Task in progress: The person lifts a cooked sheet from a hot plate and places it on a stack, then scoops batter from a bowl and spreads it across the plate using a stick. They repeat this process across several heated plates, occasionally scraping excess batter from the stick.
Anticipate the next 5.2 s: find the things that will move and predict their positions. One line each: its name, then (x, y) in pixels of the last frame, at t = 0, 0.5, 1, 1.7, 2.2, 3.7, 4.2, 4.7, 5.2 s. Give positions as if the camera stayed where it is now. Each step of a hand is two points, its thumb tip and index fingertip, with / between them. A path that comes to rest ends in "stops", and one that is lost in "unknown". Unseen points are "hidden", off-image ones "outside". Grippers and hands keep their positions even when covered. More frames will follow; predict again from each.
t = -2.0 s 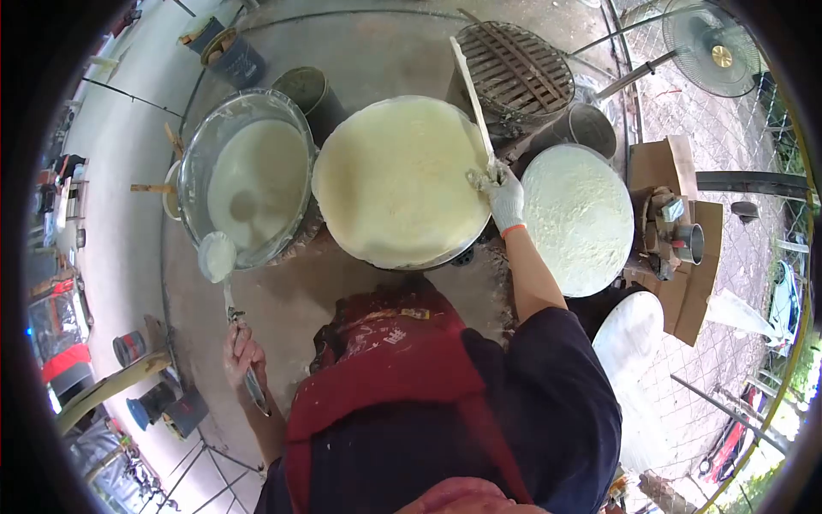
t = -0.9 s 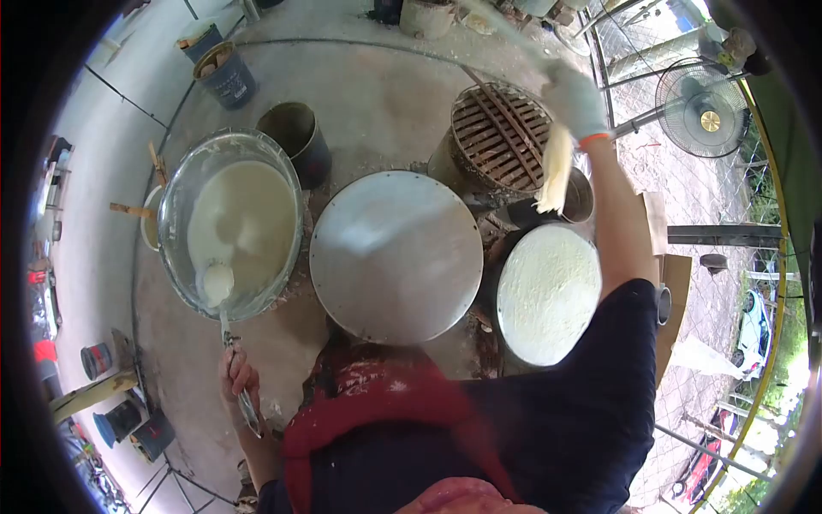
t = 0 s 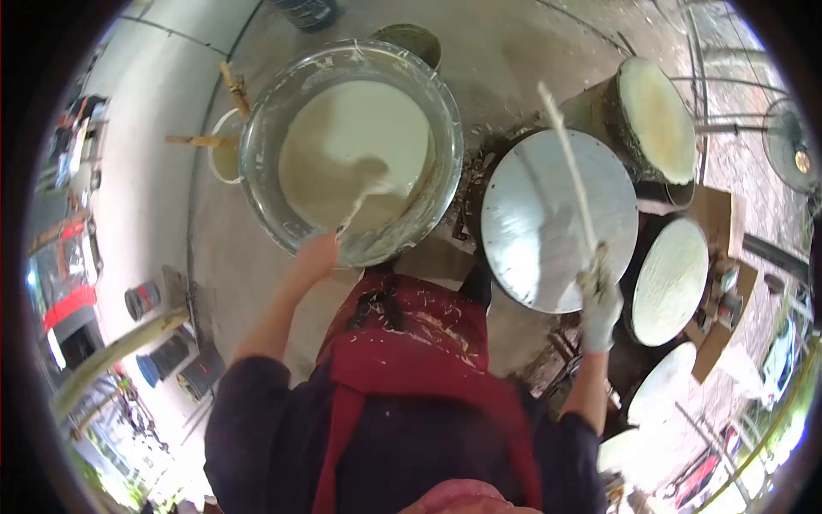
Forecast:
metal ladle: (356, 208) (352, 223) (330, 331) (189, 290) (570, 446) (701, 378) (700, 377) (691, 380) (683, 379)
flat wooden spreading stick: (572, 173) (456, 279) (369, 340) (515, 358) (560, 438) (666, 401) (669, 409) (678, 401) (672, 391)
left hand: (338, 242)/(334, 242) (347, 229)/(339, 236) (319, 330)/(327, 344) (207, 304)/(230, 315) (561, 442)/(552, 454) (691, 384)/(688, 381) (688, 387)/(683, 387) (680, 391)/(674, 392) (673, 389)/(668, 391)
right hand: (590, 270)/(602, 249) (445, 364)/(464, 348) (378, 406)/(384, 389) (456, 420)/(479, 407) (510, 459)/(520, 455) (650, 413)/(652, 410) (654, 424)/(655, 419) (658, 423)/(659, 417) (656, 417)/(656, 410)

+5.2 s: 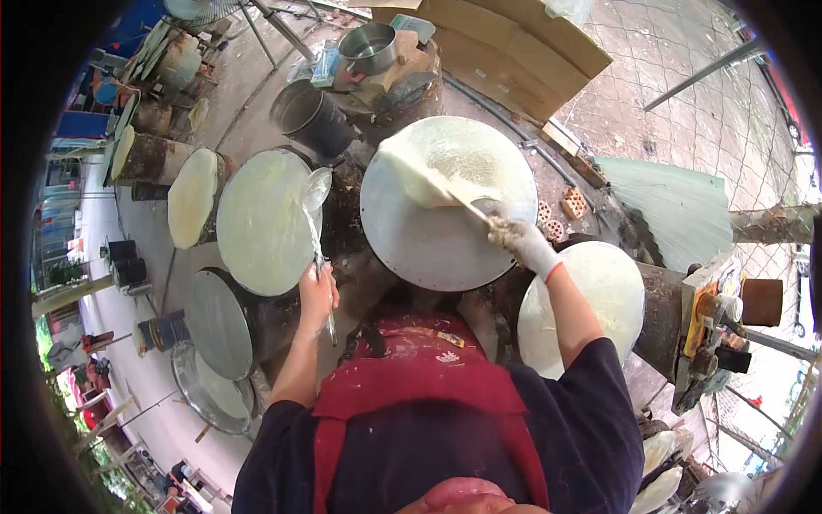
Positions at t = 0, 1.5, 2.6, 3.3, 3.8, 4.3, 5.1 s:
metal ladle: (316, 240) (286, 227) (314, 274) (357, 281) (445, 210) (436, 224) (570, 425)
flat wooden spreading stick: (450, 193) (360, 230) (478, 247) (479, 180) (531, 258) (472, 272) (468, 367)
left hand: (327, 262)/(331, 271) (285, 279)/(287, 275) (317, 314)/(321, 318) (356, 316)/(359, 320) (446, 230)/(442, 239) (435, 242)/(431, 251) (546, 410)/(538, 433)
right hand: (498, 235)/(495, 225) (356, 276)/(359, 279) (473, 311)/(481, 315) (499, 238)/(509, 231) (509, 311)/(507, 304) (455, 318)/(456, 308) (460, 406)/(461, 396)

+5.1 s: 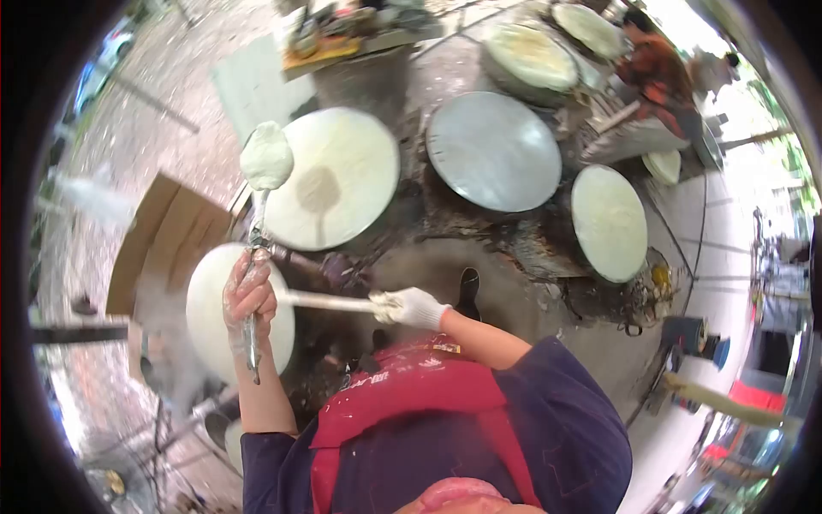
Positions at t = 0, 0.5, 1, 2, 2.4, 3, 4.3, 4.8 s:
metal ladle: (258, 218) (536, 122) (454, 71) (441, 139) (446, 157) (427, 173) (413, 163) (401, 209)
flat wooden spreading stick: (331, 302) (556, 135) (543, 126) (515, 118) (509, 129) (504, 117) (452, 160) (511, 194)
left hand: (242, 254)/(258, 256) (538, 130)/(537, 140) (470, 106)/(465, 109) (462, 168)/(464, 172) (464, 178)/(469, 185) (442, 193)/(444, 201) (426, 203)/(425, 205) (422, 240)/(426, 243)
right hand: (383, 304)/(378, 303) (569, 190)/(571, 181) (555, 165)/(553, 162) (546, 150)/(538, 149) (545, 150)/(537, 149) (546, 140)/(537, 139) (467, 207)/(467, 214) (518, 225)/(520, 233)

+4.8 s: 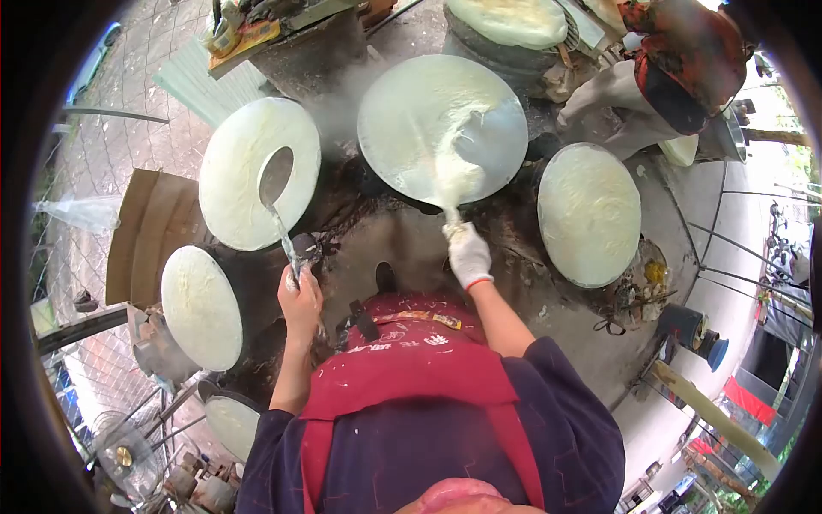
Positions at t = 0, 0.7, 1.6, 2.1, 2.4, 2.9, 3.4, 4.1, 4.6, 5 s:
metal ladle: (284, 235) (368, 219) (405, 189) (447, 121) (421, 172) (438, 186) (330, 292) outside outside (443, 502)
flat wooden spreading stick: (448, 186) (471, 168) (513, 137) (522, 173) (496, 163) (458, 179) (484, 170) (292, 462) (333, 501) (390, 513)
left hand: (307, 266)/(312, 269) (390, 252)/(396, 259) (423, 214)/(426, 226) (454, 135)/(453, 141) (432, 182)/(435, 191) (435, 190)/(438, 195) (328, 325)/(348, 328) outside outside (453, 503)/(454, 501)
right hand: (453, 225)/(458, 232) (508, 217)/(513, 208) (534, 196)/(524, 195) (522, 221)/(516, 214) (514, 211)/(505, 207) (490, 235)/(478, 231) (500, 240)/(495, 228) (314, 444)/(304, 438) (335, 481)/(328, 479) (401, 508)/(391, 503)

